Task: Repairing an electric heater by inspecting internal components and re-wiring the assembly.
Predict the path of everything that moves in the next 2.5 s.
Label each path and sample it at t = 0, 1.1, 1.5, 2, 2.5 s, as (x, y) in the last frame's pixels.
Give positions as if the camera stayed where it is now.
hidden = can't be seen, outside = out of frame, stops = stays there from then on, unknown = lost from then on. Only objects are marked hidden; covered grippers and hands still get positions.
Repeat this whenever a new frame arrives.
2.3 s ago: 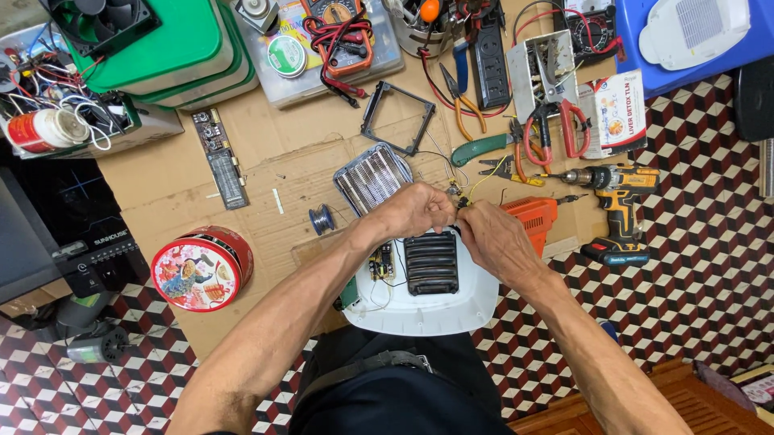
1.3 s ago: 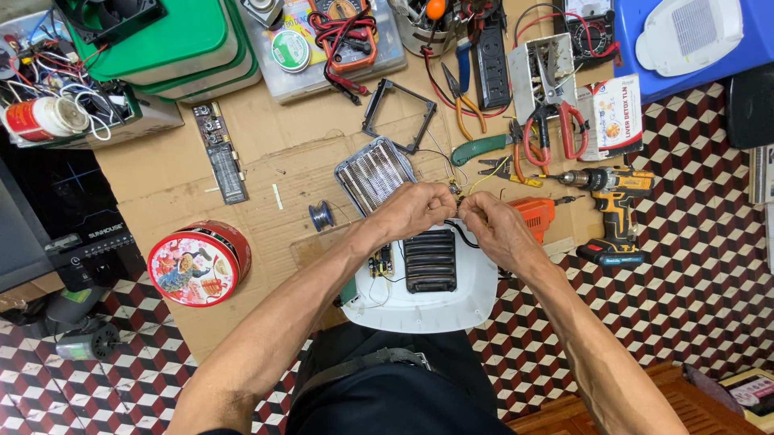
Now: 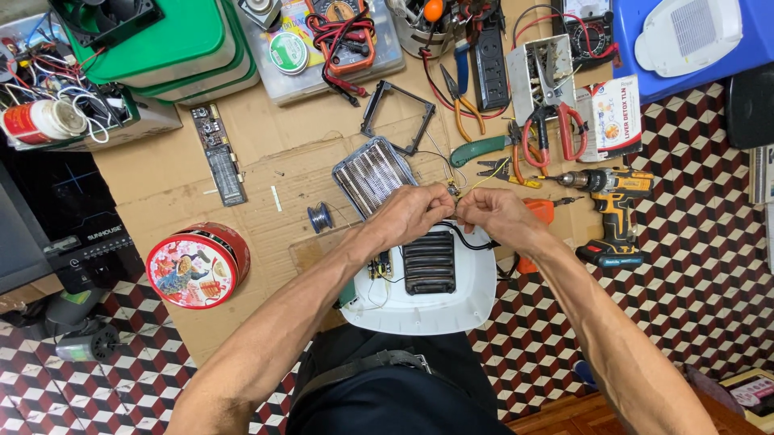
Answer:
black power cord: (462, 238) (461, 238) (443, 222) (450, 223) (464, 237)

